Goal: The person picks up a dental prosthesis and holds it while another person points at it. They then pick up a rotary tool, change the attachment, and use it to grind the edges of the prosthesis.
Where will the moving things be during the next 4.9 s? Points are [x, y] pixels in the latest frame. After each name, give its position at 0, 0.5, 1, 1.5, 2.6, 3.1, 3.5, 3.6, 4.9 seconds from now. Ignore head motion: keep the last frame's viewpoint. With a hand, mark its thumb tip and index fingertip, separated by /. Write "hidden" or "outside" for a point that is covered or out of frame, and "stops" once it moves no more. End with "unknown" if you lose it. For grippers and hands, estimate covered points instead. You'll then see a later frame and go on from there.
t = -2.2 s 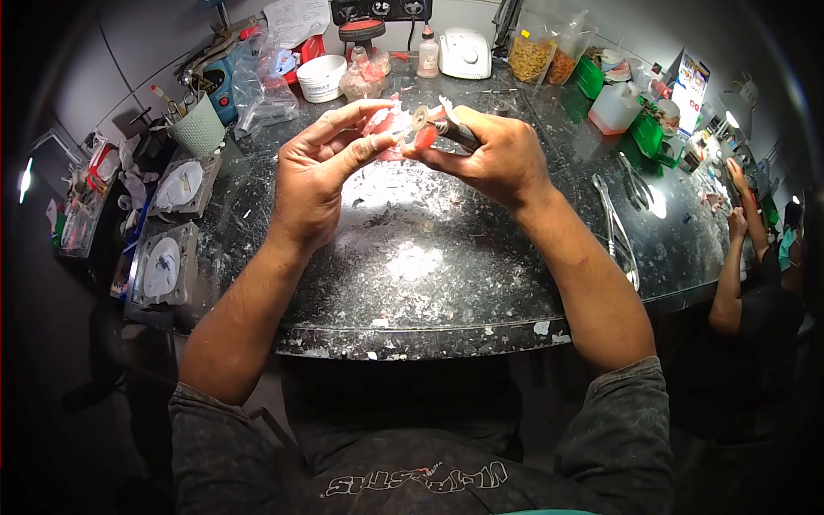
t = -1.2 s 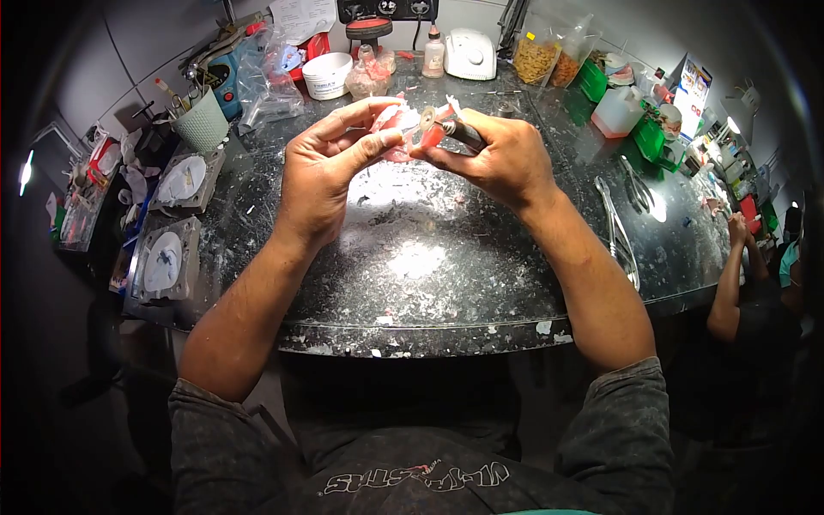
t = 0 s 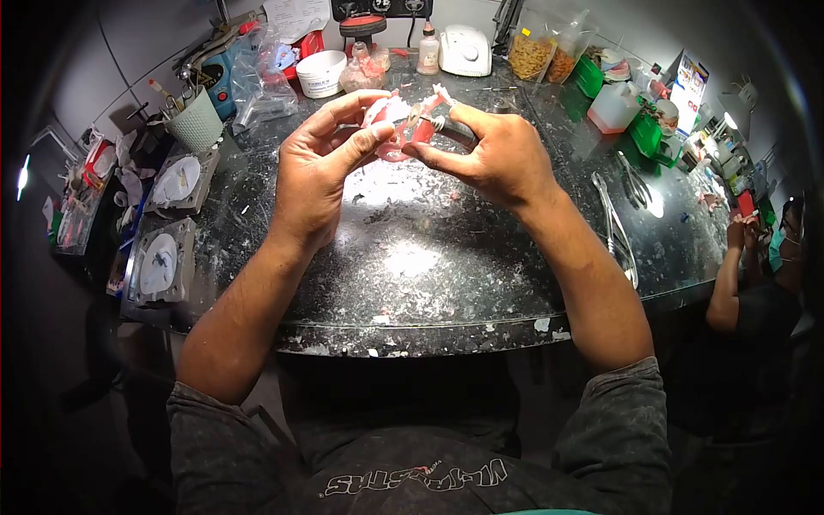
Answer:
pink dental prosthesis: [403, 126] [404, 125] [408, 121] [399, 116] [404, 107] [405, 110] [403, 112] [402, 116] [400, 118]
black rotary tool with disc: [461, 131] [461, 131] [474, 121] [485, 107] [464, 124] [463, 131] stops
left hand: [381, 126]/[380, 93] [380, 126]/[379, 93] [372, 117]/[376, 107] [373, 118]/[387, 110] [365, 120]/[371, 104] [366, 120]/[374, 109] [358, 114]/[372, 106] [359, 114]/[374, 106] [362, 118]/[370, 111]
right hand: [414, 152]/[456, 132] [413, 153]/[451, 129] [427, 135]/[437, 124] [437, 114]/[443, 106] [413, 149]/[449, 122] [414, 151]/[441, 120] [418, 162]/[456, 137] stops

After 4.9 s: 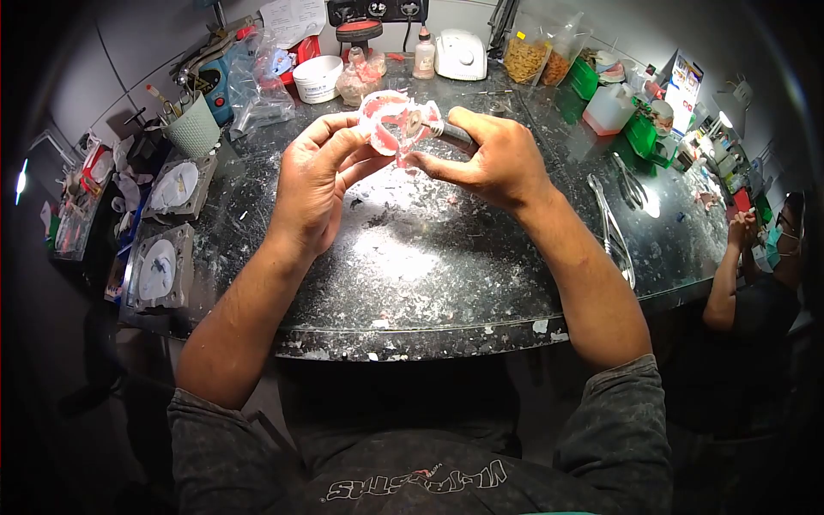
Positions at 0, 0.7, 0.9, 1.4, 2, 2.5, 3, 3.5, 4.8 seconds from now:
left hand: [359, 124]/[367, 117] [366, 129]/[373, 119] [367, 130]/[373, 122] [367, 132]/[377, 120] [367, 133]/[377, 117] [364, 130]/[373, 120] [369, 118]/[384, 115] [373, 123]/[385, 118] [378, 130]/[389, 118]
right hand: [414, 162]/[456, 137] [415, 158]/[459, 134] [418, 155]/[459, 134] [418, 154]/[460, 137] [417, 155]/[454, 137] [415, 152]/[432, 138] [413, 149]/[436, 125] [413, 164]/[455, 139] [411, 168]/[458, 146]

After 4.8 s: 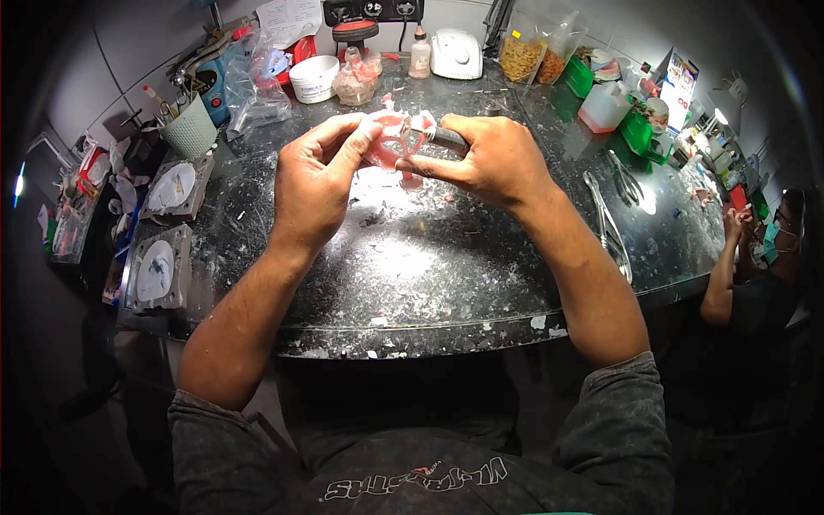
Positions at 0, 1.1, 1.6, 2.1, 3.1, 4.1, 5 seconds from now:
black rotary tool with disc: [449, 139] [450, 139] [450, 141] [458, 138] [475, 129] [458, 140] [442, 142]
left hand: [375, 128]/[386, 116] [369, 123]/[383, 117] [370, 124]/[383, 116] [370, 125]/[384, 116] [368, 121]/[386, 116] [359, 112]/[376, 103] [364, 120]/[375, 111]

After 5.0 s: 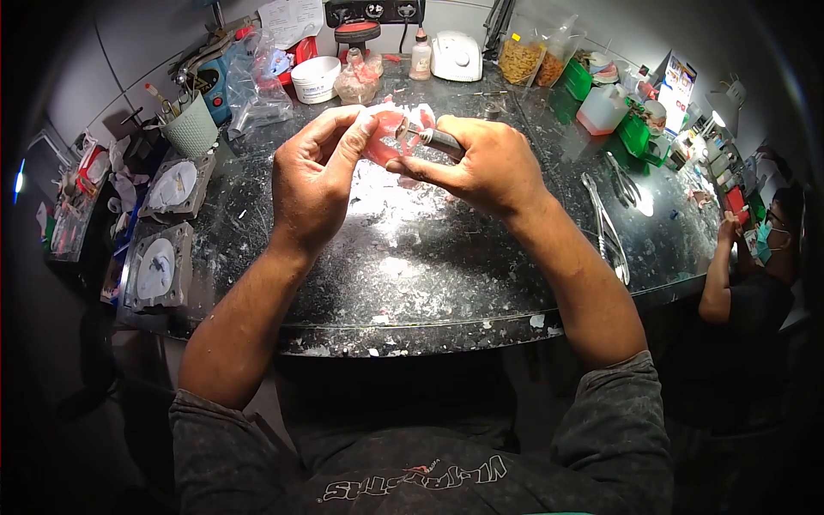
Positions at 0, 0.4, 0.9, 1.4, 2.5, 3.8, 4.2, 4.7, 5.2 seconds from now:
pink dental prosthesis: [394, 134] [395, 133] [394, 135] [397, 137] [398, 150] [383, 121] [378, 99] [405, 130] [408, 126]
black rotary tool with disc: [444, 143] [449, 141] [455, 134] [456, 136] [459, 137] [450, 158] [488, 122] [482, 121] [464, 127]
left hand: [369, 120]/[379, 112] [366, 115]/[382, 111] [368, 118]/[378, 110] [369, 124]/[374, 108] [375, 126]/[393, 125] [342, 104]/[367, 98] [369, 125]/[376, 105] [397, 139]/[397, 119] [384, 133]/[390, 130]
right hand: [404, 167]/[441, 138] [401, 168]/[439, 145] [406, 161]/[462, 143] [407, 165]/[459, 143] [411, 153]/[419, 130] [397, 185]/[413, 153] [438, 118]/[436, 113] [434, 126]/[433, 112] [411, 155]/[453, 128]

